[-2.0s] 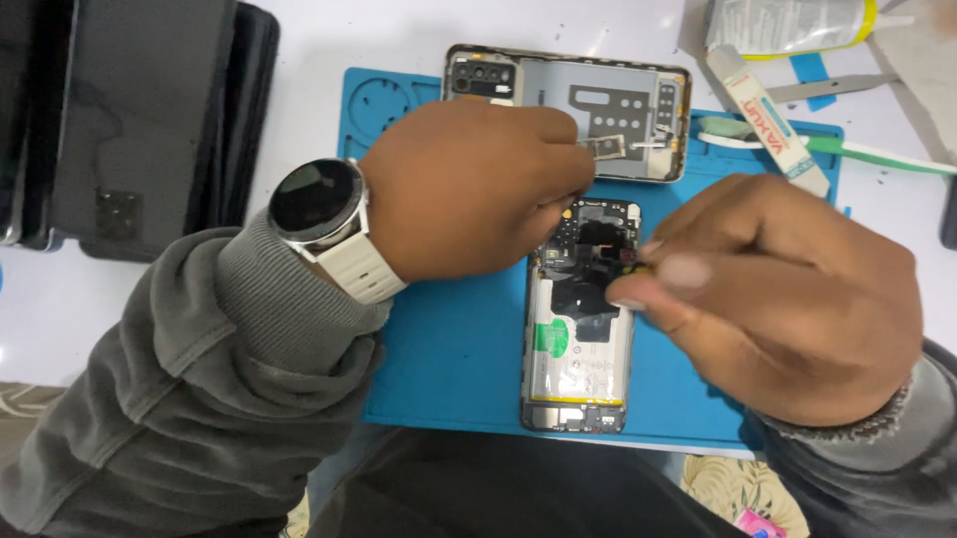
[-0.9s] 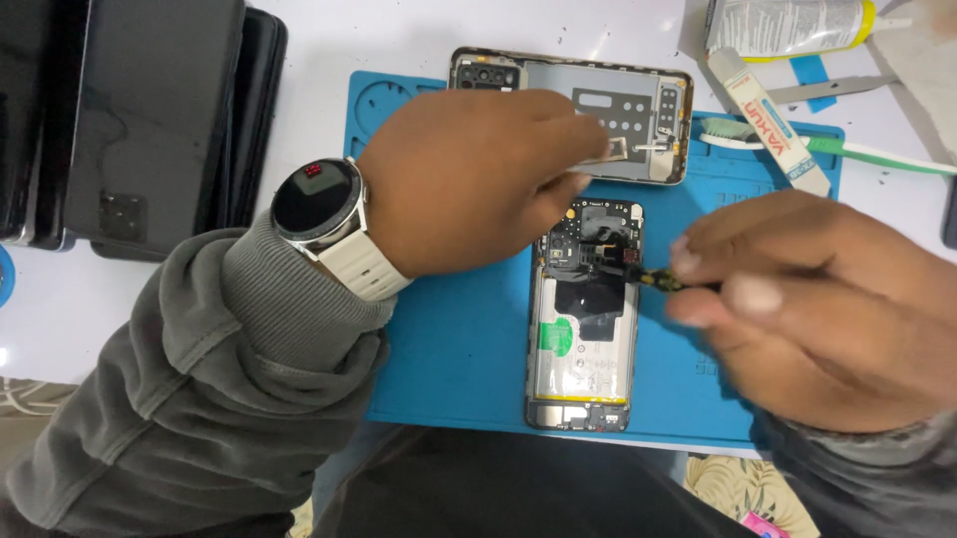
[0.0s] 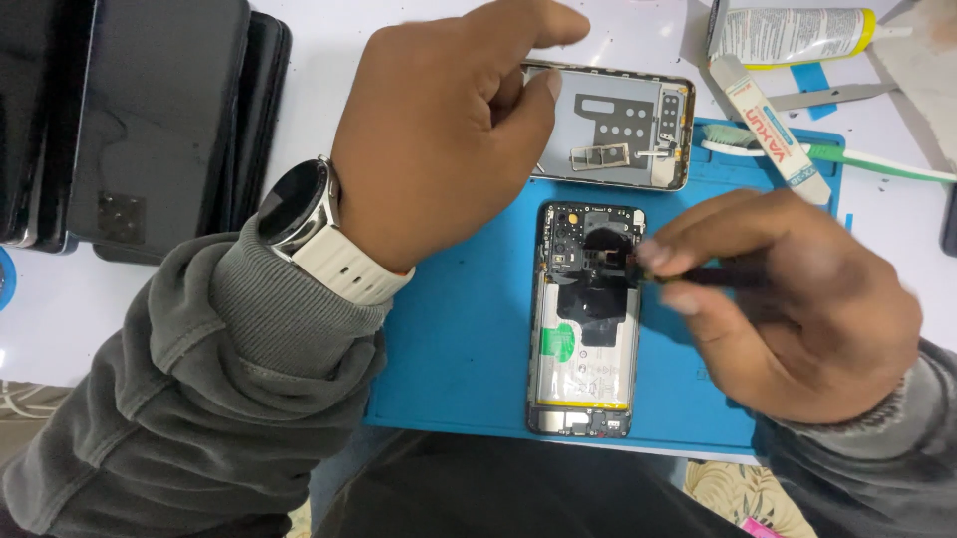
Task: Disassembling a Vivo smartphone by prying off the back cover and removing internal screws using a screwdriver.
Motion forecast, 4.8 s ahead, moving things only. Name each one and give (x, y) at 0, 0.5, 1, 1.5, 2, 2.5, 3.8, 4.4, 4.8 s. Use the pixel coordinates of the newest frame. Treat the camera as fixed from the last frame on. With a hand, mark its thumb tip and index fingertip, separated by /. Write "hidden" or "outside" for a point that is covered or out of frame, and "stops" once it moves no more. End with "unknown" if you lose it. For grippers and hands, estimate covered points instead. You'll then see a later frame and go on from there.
black and yellow screwdriver: (709, 276) (709, 273) (705, 278) (707, 269) (713, 271) (744, 236) (824, 195) (798, 171) (771, 201)
left hand: (539, 68)/(571, 24) (580, 83)/(534, 114) (534, 25)/(466, 114) (549, 31)/(495, 103) (545, 34)/(499, 98) (580, 96)/(575, 98) (615, 220)/(589, 223) (572, 119)/(563, 129) (571, 121)/(562, 128)
right hand: (695, 305)/(794, 245) (702, 327)/(831, 212) (676, 292)/(718, 246) (695, 306)/(817, 196) (680, 294)/(737, 226) (736, 266)/(887, 125) (835, 193)/(820, 165) (776, 177)/(937, 65) (735, 200)/(880, 120)

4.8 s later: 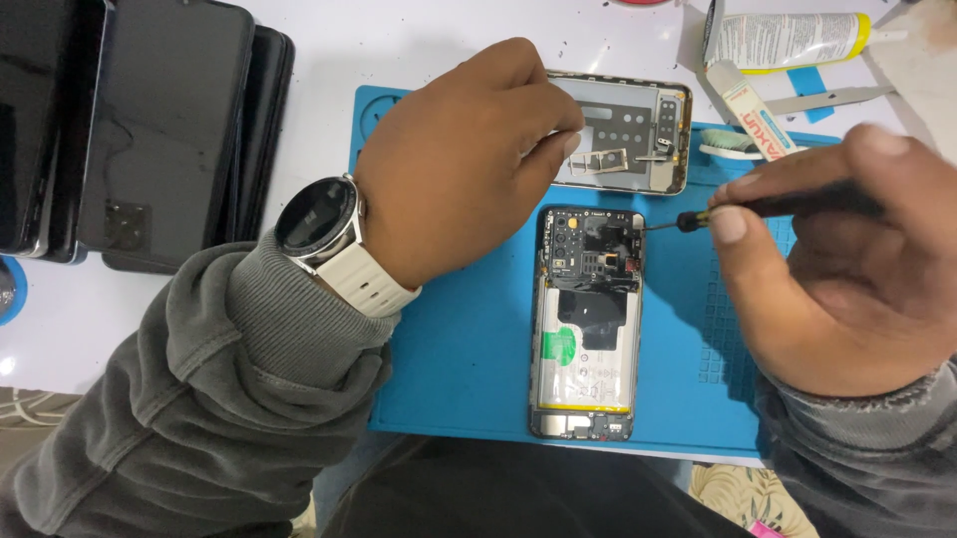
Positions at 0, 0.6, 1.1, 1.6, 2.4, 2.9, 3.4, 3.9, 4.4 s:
black and yellow screwdriver: (766, 208) (756, 202) (747, 200) (747, 213) (769, 220) (781, 236) (801, 240) (794, 230) (787, 221)
left hand: (568, 130)/(560, 136) (577, 133)/(575, 134) (577, 137)/(580, 134) (578, 146)/(584, 140) (589, 143)/(593, 135) (588, 143)/(597, 134) (591, 156)/(597, 145) stops
right hand: (731, 206)/(869, 129) (728, 224)/(792, 138) (725, 222)/(797, 123) (709, 242)/(804, 141) (755, 253)/(831, 153) (756, 268)/(822, 209) (748, 260)/(931, 165) (748, 244)/(899, 189) (756, 239)/(864, 176)

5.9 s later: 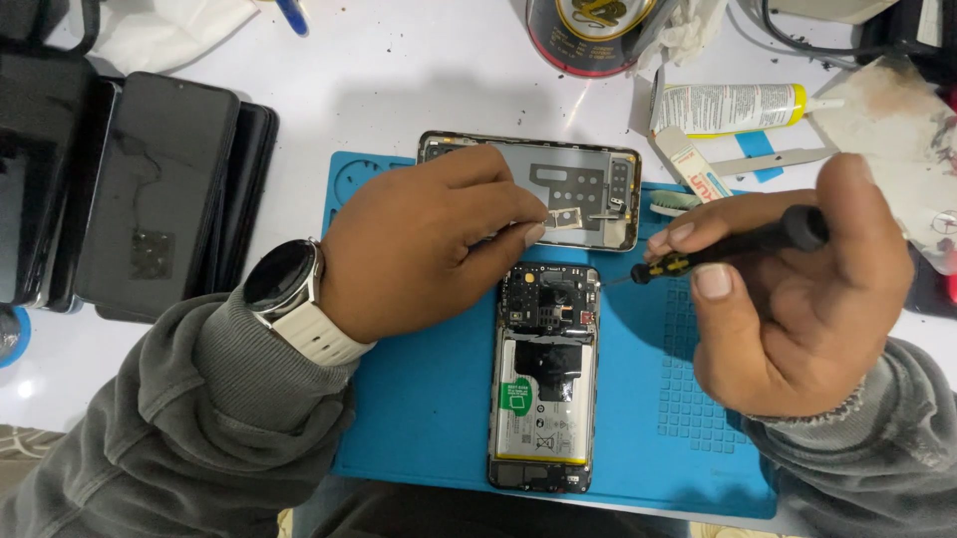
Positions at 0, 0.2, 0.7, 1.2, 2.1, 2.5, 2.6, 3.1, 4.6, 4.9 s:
black and yellow screwdriver: (718, 251) (711, 250) (736, 255) (757, 253) (670, 279) (626, 270) (647, 249) (678, 264) (675, 274) (669, 283)
left hand: (532, 228)/(540, 217) (533, 228)/(541, 217) (542, 261)/(553, 232) (544, 246)/(542, 239) (521, 213)/(536, 196) (528, 218)/(541, 207) (530, 220)/(541, 206) (529, 222)/(543, 208) (528, 227)/(541, 214) (529, 226)/(539, 215)
right hand: (723, 270)/(839, 166) (718, 272)/(819, 175) (738, 269)/(874, 192) (745, 249)/(839, 203) (656, 293)/(740, 249) (626, 280)/(621, 247) (638, 275)/(654, 220) (672, 290)/(745, 223) (657, 301)/(782, 237) (646, 294)/(767, 260)

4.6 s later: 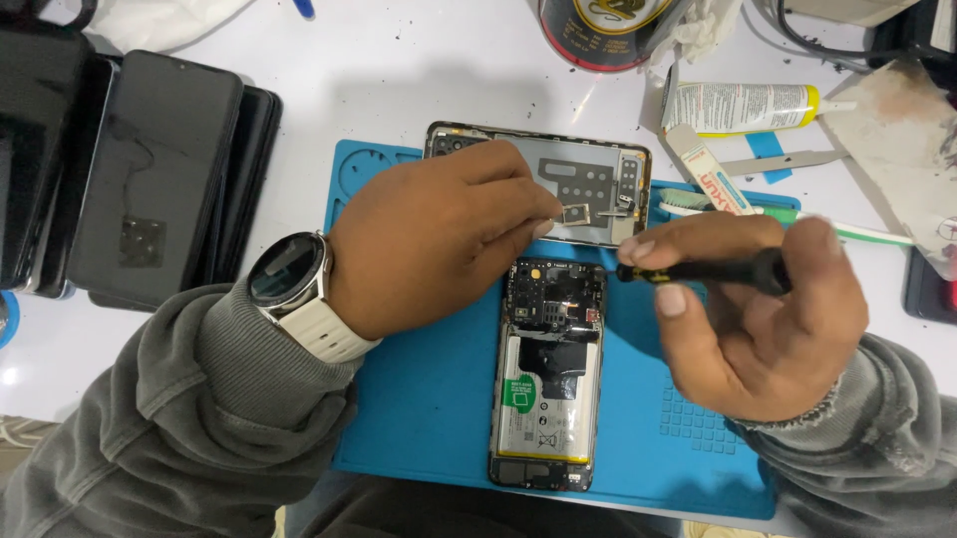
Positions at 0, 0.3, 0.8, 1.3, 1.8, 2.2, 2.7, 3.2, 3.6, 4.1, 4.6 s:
black and yellow screwdriver: (694, 272) (689, 281) (694, 273) (689, 285) (719, 253) (748, 266) (730, 248) (675, 248) (671, 245) (719, 233) (718, 257)
phone back cover with grey lining: (540, 181) (540, 181) (540, 181) (540, 181) (540, 181) (540, 181) (538, 184) (528, 159) (525, 154) (545, 176) (545, 176)
left hand: (539, 221)/(553, 209) (541, 221)/(551, 209) (541, 220)/(551, 211) (540, 222)/(553, 212) (543, 223)/(552, 215) (558, 279)/(569, 235) (524, 200)/(534, 195) (515, 207)/(510, 211) (513, 207)/(511, 206) (510, 220)/(513, 235) (530, 228)/(530, 218)
right hand: (670, 300)/(816, 236) (659, 292)/(801, 259) (672, 303)/(805, 233) (653, 292)/(814, 246) (700, 279)/(861, 207) (713, 267)/(906, 221) (694, 253)/(875, 216) (657, 263)/(742, 226) (654, 263)/(724, 219) (684, 231)/(794, 223) (681, 262)/(837, 223)

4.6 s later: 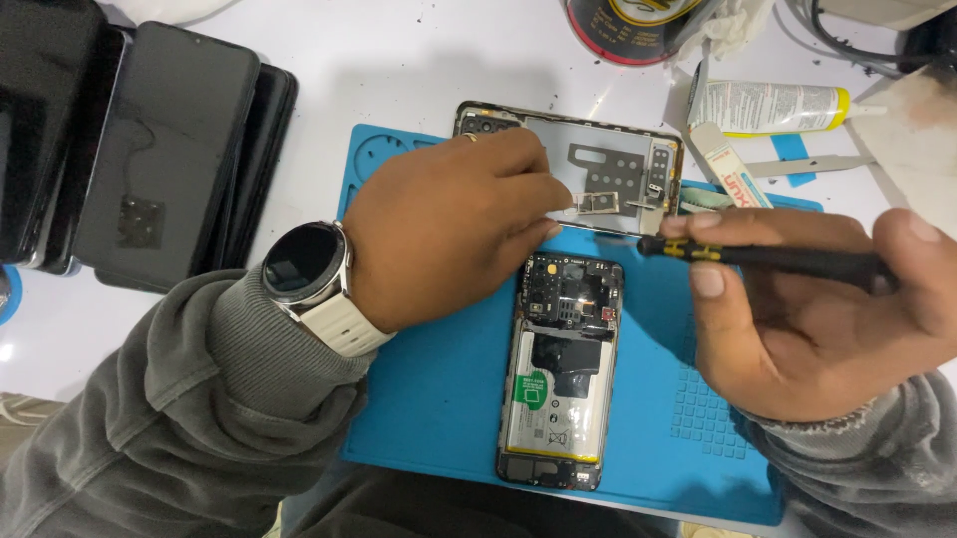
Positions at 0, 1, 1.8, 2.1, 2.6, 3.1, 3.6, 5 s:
black and yellow screwdriver: (755, 257) (725, 278) (697, 280) (697, 284) (697, 279) (708, 273) (714, 294) (752, 247)
left hand: (549, 221)/(550, 211) (538, 256)/(555, 271) (537, 258)/(537, 270) stops
right hand: (710, 261)/(897, 225) (688, 289)/(866, 237) (678, 298)/(777, 254) (658, 317)/(742, 268) (686, 285)/(710, 251) (697, 305)/(755, 253) (677, 316)/(814, 296) (723, 274)/(936, 183)

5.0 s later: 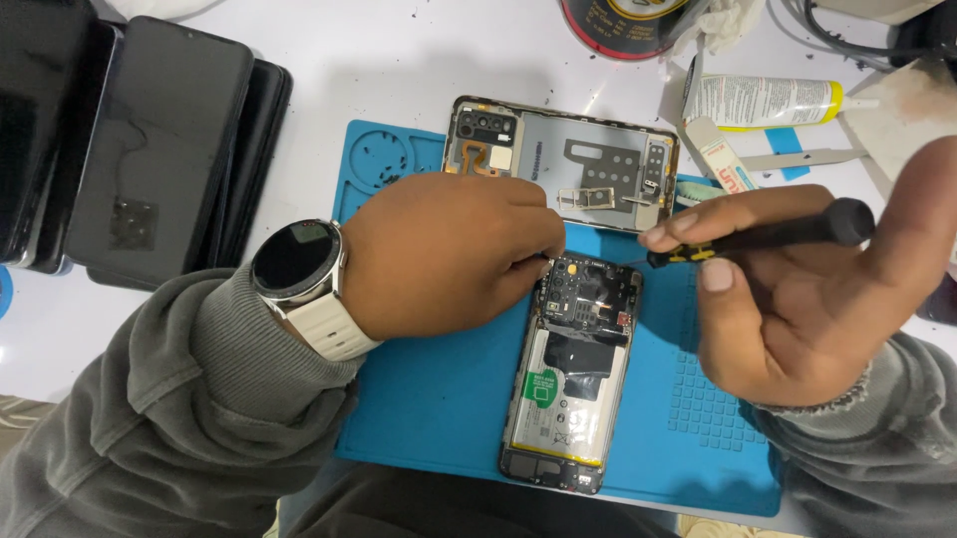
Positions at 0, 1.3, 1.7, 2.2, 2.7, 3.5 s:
black and yellow screwdriver: (748, 239) (733, 270) (757, 249) (756, 250) (768, 229) (722, 261)
right hand: (719, 267)/(928, 172) (682, 303)/(862, 242) (724, 275)/(906, 202) (725, 280)/(901, 207) (727, 225)/(927, 193) (689, 294)/(844, 222)

